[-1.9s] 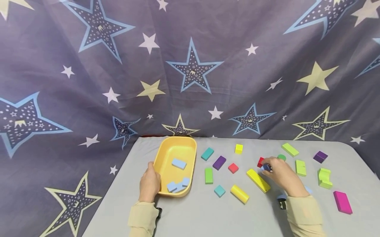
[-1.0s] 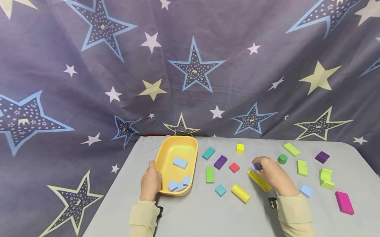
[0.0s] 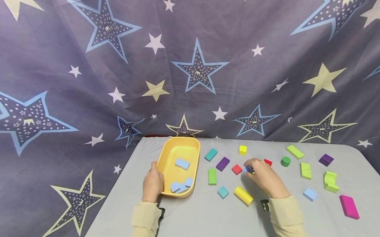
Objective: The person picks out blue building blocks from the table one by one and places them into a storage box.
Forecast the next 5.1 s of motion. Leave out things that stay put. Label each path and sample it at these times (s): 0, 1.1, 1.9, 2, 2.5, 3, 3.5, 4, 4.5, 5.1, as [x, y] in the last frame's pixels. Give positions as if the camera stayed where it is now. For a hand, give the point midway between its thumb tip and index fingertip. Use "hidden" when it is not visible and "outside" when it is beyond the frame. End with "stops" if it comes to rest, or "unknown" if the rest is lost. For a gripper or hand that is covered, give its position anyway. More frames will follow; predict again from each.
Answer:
small light blue block: [248, 170] [241, 172] [236, 172] [235, 172] [233, 173] [230, 174] [227, 174] [224, 174] [221, 173] [219, 172]
right hand: [239, 171] [232, 172] [228, 173] [227, 173] [225, 173] [222, 174] [219, 175] [217, 175] [214, 175] [211, 173]

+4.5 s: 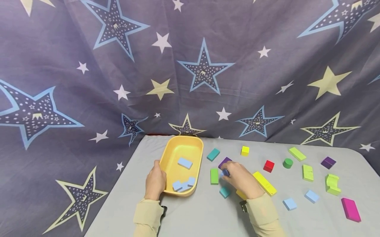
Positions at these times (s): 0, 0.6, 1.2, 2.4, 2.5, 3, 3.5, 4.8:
small light blue block: [224, 173] [221, 172] [217, 172] [207, 170] [205, 171] [200, 172] [195, 173] [187, 181]
right hand: [216, 174] [214, 173] [210, 173] [199, 172] [197, 172] [192, 171] [187, 173] [181, 181]

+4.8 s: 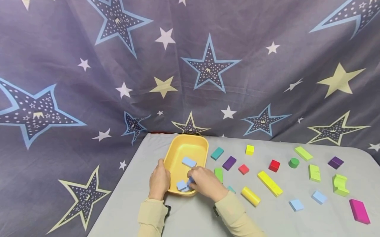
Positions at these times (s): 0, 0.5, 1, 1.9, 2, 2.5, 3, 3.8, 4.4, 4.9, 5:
right hand: [185, 180] [184, 181] [184, 182] [198, 177] [200, 177] [208, 177] [216, 178] [232, 174] [239, 175] [246, 177] [247, 177]

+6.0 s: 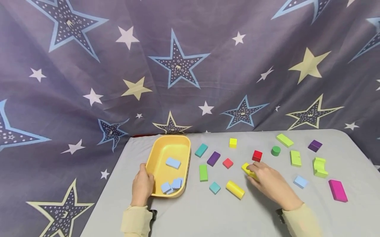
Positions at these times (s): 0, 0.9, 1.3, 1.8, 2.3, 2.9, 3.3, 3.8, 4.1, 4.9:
small light blue block: [279, 193] [279, 193] [277, 190] [278, 190] [275, 188] [273, 184] [269, 182] [267, 180] [264, 178] [253, 176]
right hand: [243, 173] [259, 185] [265, 191] [267, 190] [264, 188] [263, 185] [260, 183] [258, 182] [255, 179] [243, 176]

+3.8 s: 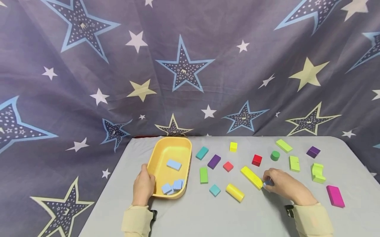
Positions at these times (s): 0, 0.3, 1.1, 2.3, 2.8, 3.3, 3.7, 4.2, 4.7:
small light blue block: [267, 183] [265, 180] [254, 178] [238, 172] [235, 171] [229, 169] [224, 168] [216, 167] [207, 168]
right hand: [258, 185] [255, 181] [243, 178] [228, 172] [225, 172] [220, 172] [215, 168] [207, 168] [200, 170]

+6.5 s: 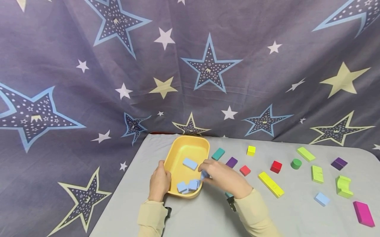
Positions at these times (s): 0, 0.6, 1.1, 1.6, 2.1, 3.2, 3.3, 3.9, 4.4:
small light blue block: [204, 174] [201, 178] [199, 179] [197, 181] [193, 184] [192, 185] [192, 185] [191, 186] [190, 190]
right hand: [196, 176] [193, 179] [192, 180] [191, 183] [188, 184] [186, 185] [187, 184] [184, 178] [184, 181]

